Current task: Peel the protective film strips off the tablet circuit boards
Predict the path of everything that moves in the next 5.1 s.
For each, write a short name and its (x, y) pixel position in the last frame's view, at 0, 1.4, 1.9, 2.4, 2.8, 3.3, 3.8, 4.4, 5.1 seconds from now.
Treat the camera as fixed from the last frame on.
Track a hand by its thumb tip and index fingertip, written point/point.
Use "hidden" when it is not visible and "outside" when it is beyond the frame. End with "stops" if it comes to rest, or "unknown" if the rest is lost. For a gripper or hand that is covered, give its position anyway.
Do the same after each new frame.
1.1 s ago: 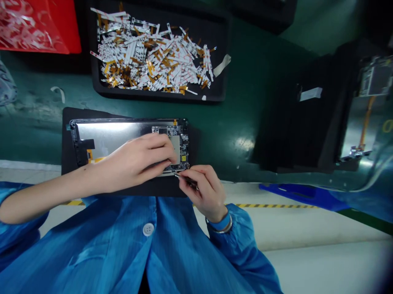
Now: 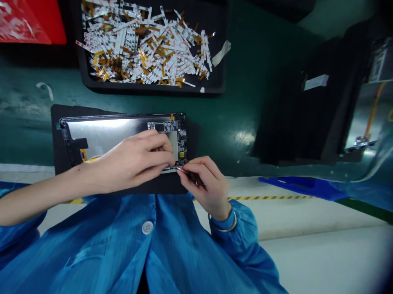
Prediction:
tablet assembly on black foam pad: (123, 145) hidden outside hidden hidden hidden hidden hidden hidden
tablet assembly on black foam pad: hidden outside hidden hidden (114, 142) (124, 157) stops
metal tweezers: (193, 177) hidden hidden hidden hidden hidden (141, 4) (200, 9) (190, 124)
white and amber flex strip: hidden hidden hidden hidden hidden hidden hidden (138, 39) (160, 120)
right hand: (181, 171)/(180, 172) outside unknown

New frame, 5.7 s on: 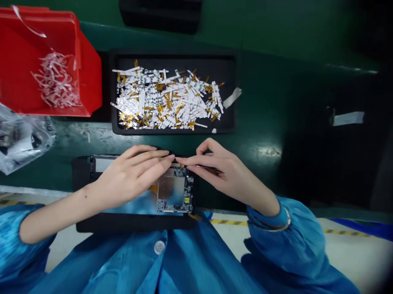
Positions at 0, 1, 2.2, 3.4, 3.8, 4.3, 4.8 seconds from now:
tablet assembly on black foam pad: (141, 186) (141, 186) (141, 186) (139, 180) stops
metal tweezers: (209, 170) (219, 145) (222, 151) (209, 241) (199, 234) (196, 244) (195, 243)
white and amber flex strip: (176, 162) (184, 166) (182, 165) (183, 169) stops
left hand: (160, 171)/(173, 162) (171, 179)/(182, 171) (167, 182)/(182, 173) (185, 209)/(186, 208) (176, 206)/(177, 212) (177, 212)/(180, 207) (179, 206)/(182, 212)
right hand: (189, 168)/(176, 162) (202, 148)/(216, 143) (202, 154)/(217, 147) (193, 224)/(193, 228) (190, 218)/(184, 222) (188, 224)/(185, 224) (188, 222)/(185, 222)

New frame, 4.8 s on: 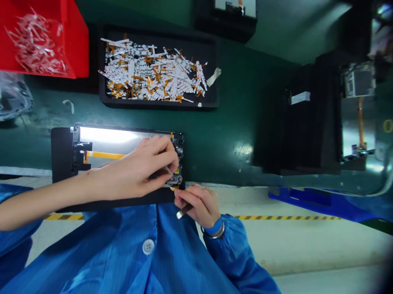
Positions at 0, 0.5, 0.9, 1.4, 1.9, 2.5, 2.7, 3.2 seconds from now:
metal tweezers: (185, 210) (184, 208) (184, 209) (183, 209) (182, 205) (178, 199) (180, 198) (179, 196)

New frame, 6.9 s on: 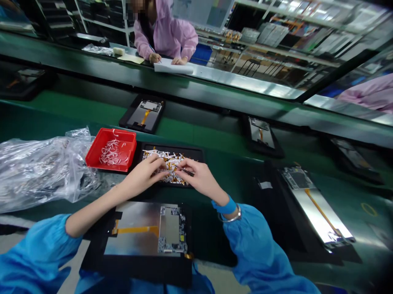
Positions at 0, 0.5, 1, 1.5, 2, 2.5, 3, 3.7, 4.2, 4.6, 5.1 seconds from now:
metal tweezers: (187, 171) (188, 172) (196, 180) (203, 189) (202, 197) (198, 203) (195, 207) (197, 190) (199, 189) (200, 189) (225, 206)
white and amber flex strip: hidden hidden (175, 185) (176, 196) (180, 198) (172, 204) (173, 202) (181, 204) stops
left hand: (166, 171)/(163, 173) (165, 170)/(155, 175) (180, 191)/(171, 186) (178, 199)/(177, 201) (147, 179)/(139, 184) (160, 190)/(164, 190) (165, 203)/(172, 203) (169, 207)/(181, 205) (170, 215)/(178, 210) (170, 215)/(179, 208) (171, 217)/(179, 213)
right hand: (175, 171)/(179, 172) (177, 174)/(175, 169) (175, 188)/(176, 188) (177, 201)/(179, 197) (184, 197)/(179, 198) (182, 202)/(173, 204) (183, 206)/(175, 205) (189, 191)/(196, 189) (190, 190)/(196, 188) (188, 193)/(197, 190) (220, 201)/(218, 209)

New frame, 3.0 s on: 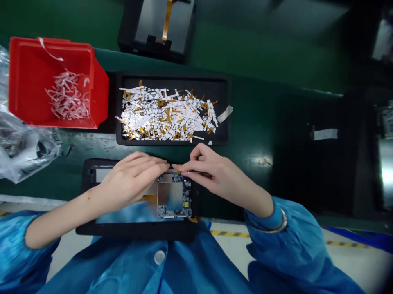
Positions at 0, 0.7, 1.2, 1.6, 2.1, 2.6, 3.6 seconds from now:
metal tweezers: (203, 174) (209, 153) (211, 151) (214, 152) (260, 181) (217, 229) (187, 240)
white and amber flex strip: (171, 167) (182, 170) stops
left hand: (157, 174)/(169, 172) (165, 177)/(182, 173) (166, 187)/(177, 179) (167, 187)/(179, 176) (167, 189)/(178, 182) (186, 218)/(183, 213) (178, 208)/(175, 210)
right hand: (185, 173)/(173, 171) (195, 156)/(206, 150) (196, 154)/(207, 149) (194, 159)/(208, 153) (252, 172)/(243, 183) (196, 228)/(203, 224) (187, 231)/(181, 230)

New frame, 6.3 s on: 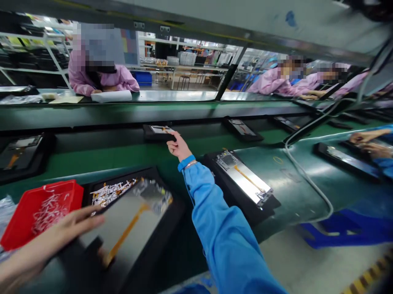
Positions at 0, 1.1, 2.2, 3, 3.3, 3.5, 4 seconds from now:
tablet assembly on black foam pad: (126, 225) (39, 171) stops
tablet assembly on black foam pad: (161, 131) (64, 281) outside stops
metal tweezers: hidden (138, 265) (137, 188) (137, 195) (136, 196) (140, 196) (139, 225)
left hand: (109, 199)/(109, 201) (46, 199)/(65, 196) (123, 194)/(123, 194) (121, 205)/(116, 213) (121, 206)/(119, 215) (114, 209)/(115, 217) (128, 227)/(122, 238)
right hand: (172, 132)/(171, 135) outside/(124, 275) (134, 190)/(134, 191) (128, 202)/(131, 196) (130, 205)/(128, 197) (138, 200)/(135, 200) (125, 240)/(122, 224)

